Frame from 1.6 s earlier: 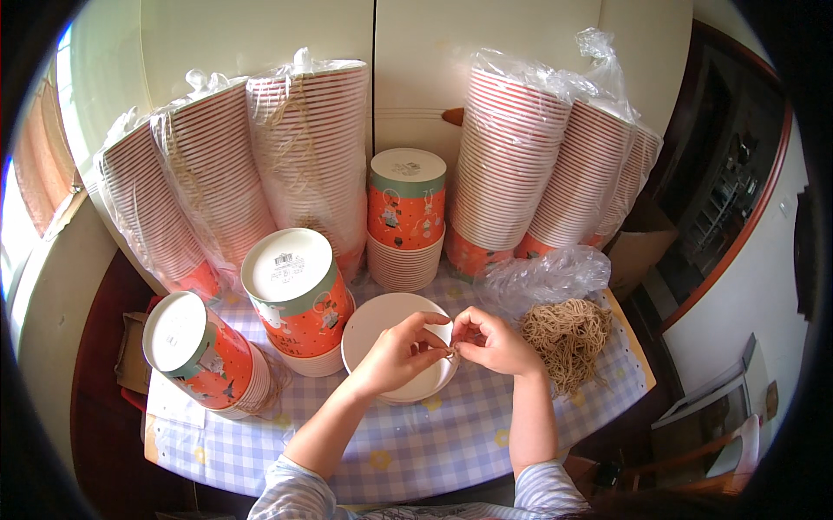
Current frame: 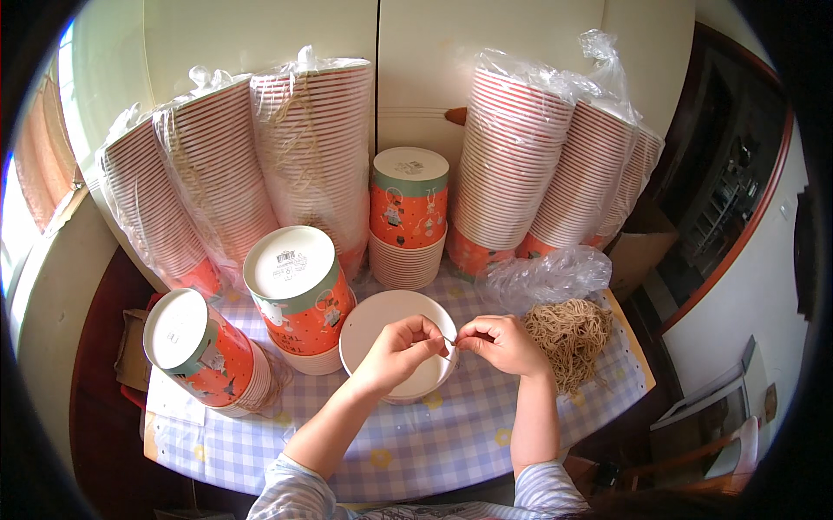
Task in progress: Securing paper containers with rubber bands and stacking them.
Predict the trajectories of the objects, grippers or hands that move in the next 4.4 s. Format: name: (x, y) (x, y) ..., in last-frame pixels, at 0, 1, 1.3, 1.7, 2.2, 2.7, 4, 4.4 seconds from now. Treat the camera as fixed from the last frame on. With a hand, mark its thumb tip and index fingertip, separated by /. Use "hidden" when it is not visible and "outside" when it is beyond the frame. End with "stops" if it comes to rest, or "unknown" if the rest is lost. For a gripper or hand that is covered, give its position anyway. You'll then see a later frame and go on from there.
orange paper bucket with white inside: (397, 344) (400, 346) (401, 346) (401, 346) (399, 345) (394, 340) (427, 298) (435, 297)
piece of tan twine: (450, 343) (456, 348) (457, 348) (456, 348) (451, 349) (452, 349) (460, 351) (444, 367)
left hand: (441, 340)/(442, 343) (452, 355)/(446, 346) (449, 352)/(445, 348) (450, 350)/(446, 347) (444, 345)/(442, 343) (441, 345)/(438, 344) (402, 331)/(407, 326) (405, 323)/(408, 316)
right hand: (459, 342)/(459, 336) (459, 339)/(459, 338) (462, 338)/(461, 337) (461, 338)/(460, 336) (457, 345)/(457, 340) (458, 348)/(458, 343) (475, 357)/(478, 357) (447, 376)/(445, 376)

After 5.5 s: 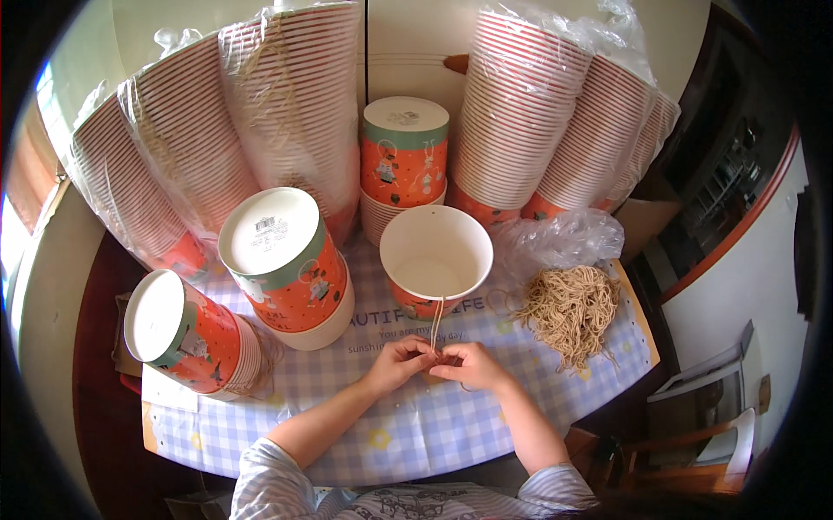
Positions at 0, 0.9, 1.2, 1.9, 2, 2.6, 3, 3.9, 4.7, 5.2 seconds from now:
orange paper bucket with white inside: (435, 263) (435, 263) (435, 263) (435, 263) (435, 263) (435, 263) (435, 263) (435, 263) (440, 278) (463, 314)
piece of tan twine: (436, 328) (440, 324) (446, 335) (454, 342) (454, 342) (455, 343) (446, 326) (483, 353) (538, 385) (462, 351)
left hand: (431, 357)/(435, 357) (445, 369)/(445, 371) (452, 384)/(451, 381) (455, 404)/(454, 399) (456, 408)/(455, 403) (460, 412)/(456, 406) (457, 405)/(456, 400) (451, 382)/(452, 376) (443, 341)/(450, 332) (437, 343)/(457, 331)
right hand: (433, 366)/(434, 366) (439, 352)/(439, 351) (442, 346)/(442, 344) (445, 305)/(445, 303) (444, 304)/(444, 303) (443, 300)/(447, 300) (442, 310)/(438, 311) (522, 408)/(520, 396) (591, 402)/(591, 394) (485, 363)/(502, 359)

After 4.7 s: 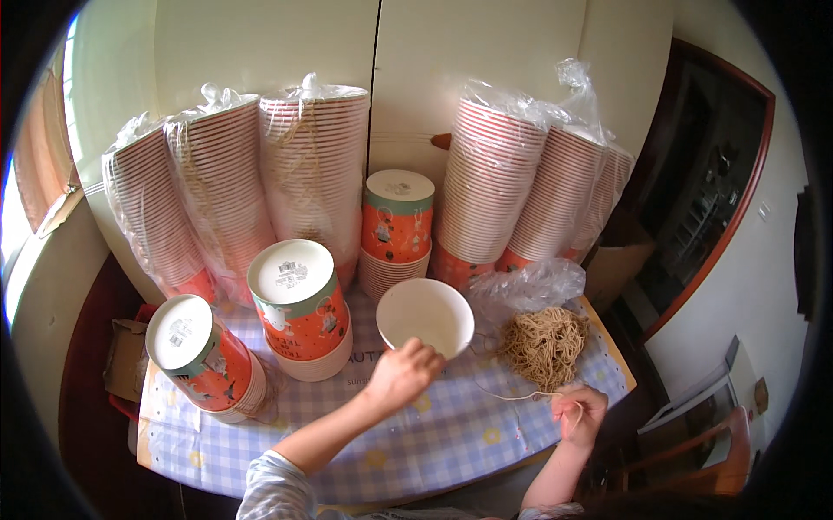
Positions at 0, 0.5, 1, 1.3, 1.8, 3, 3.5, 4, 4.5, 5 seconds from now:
orange paper bucket with white inside: (424, 321) (444, 348) (442, 344) (444, 344) (442, 346) (432, 355) stops
piece of tan twine: (510, 396) (444, 369) (416, 361) (400, 366) (384, 379) (409, 371) (409, 373) (410, 372) (409, 373) (409, 385)
left hand: (428, 370)/(434, 362) (423, 366)/(439, 356) (409, 379)/(413, 359) (384, 348)/(387, 340) (380, 342)/(382, 336) (399, 342)/(402, 339) (396, 341)/(399, 337) (399, 344)/(400, 340) (403, 348)/(398, 345) (397, 366)/(398, 361)
right hand: (558, 406)/(558, 400) (462, 374)/(475, 369) (427, 361)/(438, 357) (407, 390)/(418, 385) (392, 391)/(403, 384) (441, 369)/(444, 362) (438, 368)/(441, 364) (438, 369)/(441, 364) (437, 373)/(440, 367) (438, 388)/(439, 380)

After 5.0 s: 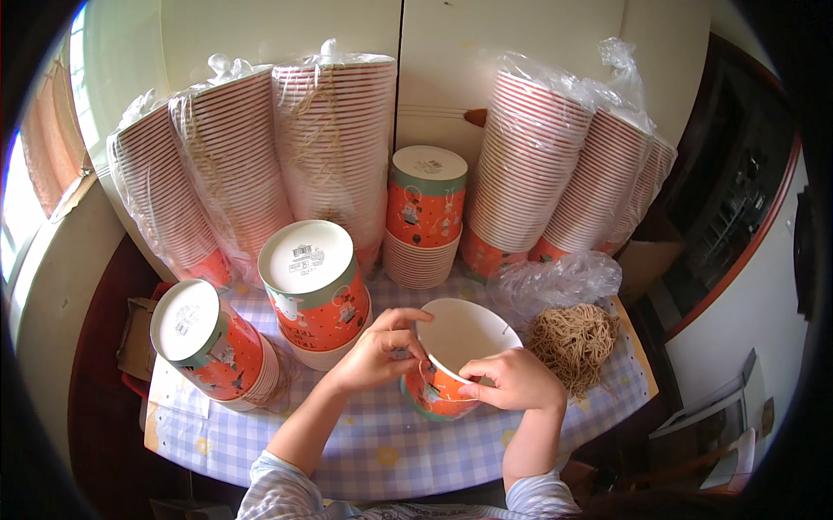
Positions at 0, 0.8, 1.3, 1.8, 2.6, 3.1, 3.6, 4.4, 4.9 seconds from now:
orange paper bucket with white inside: (458, 357) (471, 340) (472, 349) stops
piece of tan twine: (431, 383) (438, 370) (454, 357) (453, 357) (448, 351) (447, 350) (452, 332) (443, 346) (434, 340)
left hand: (420, 362)/(421, 357) (425, 375)/(428, 371) (421, 376)/(431, 358) (443, 381)/(434, 364) (443, 354)/(441, 357) (439, 348)/(439, 349) (437, 347)/(437, 348) (438, 352)/(439, 350) (426, 344)/(429, 347)
right hand: (462, 390)/(464, 380) (447, 366)/(448, 366) (471, 338)/(474, 339) (462, 339)/(463, 342) (463, 337)/(464, 340) (455, 346)/(457, 344) (449, 359)/(451, 324) (449, 346)/(449, 338) (438, 348)/(436, 333)

